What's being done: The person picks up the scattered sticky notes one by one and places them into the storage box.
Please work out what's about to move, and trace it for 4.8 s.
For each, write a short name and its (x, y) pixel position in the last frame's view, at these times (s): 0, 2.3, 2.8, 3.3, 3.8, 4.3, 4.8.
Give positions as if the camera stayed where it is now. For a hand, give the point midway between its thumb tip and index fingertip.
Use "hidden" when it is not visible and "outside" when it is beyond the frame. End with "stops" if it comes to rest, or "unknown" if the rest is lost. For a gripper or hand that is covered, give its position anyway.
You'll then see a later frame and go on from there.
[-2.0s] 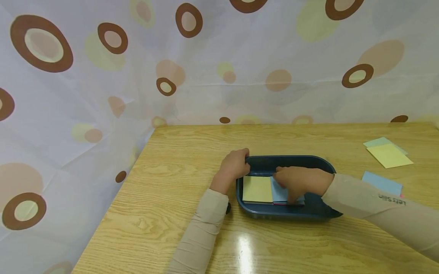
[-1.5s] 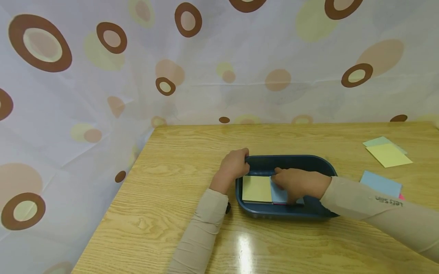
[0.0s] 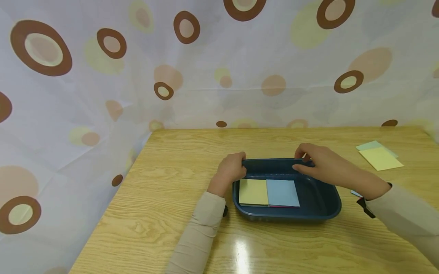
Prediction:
light blue sticky note: (356, 193) hidden (360, 162) (325, 171) (301, 178) (288, 194) (279, 192)

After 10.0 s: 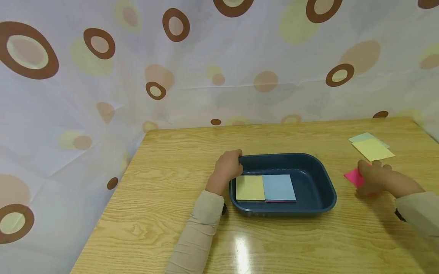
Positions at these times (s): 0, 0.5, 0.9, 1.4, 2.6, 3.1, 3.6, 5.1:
bright pink sticky note: hidden hidden (333, 155) (306, 164) (277, 185) hidden hidden (279, 187)

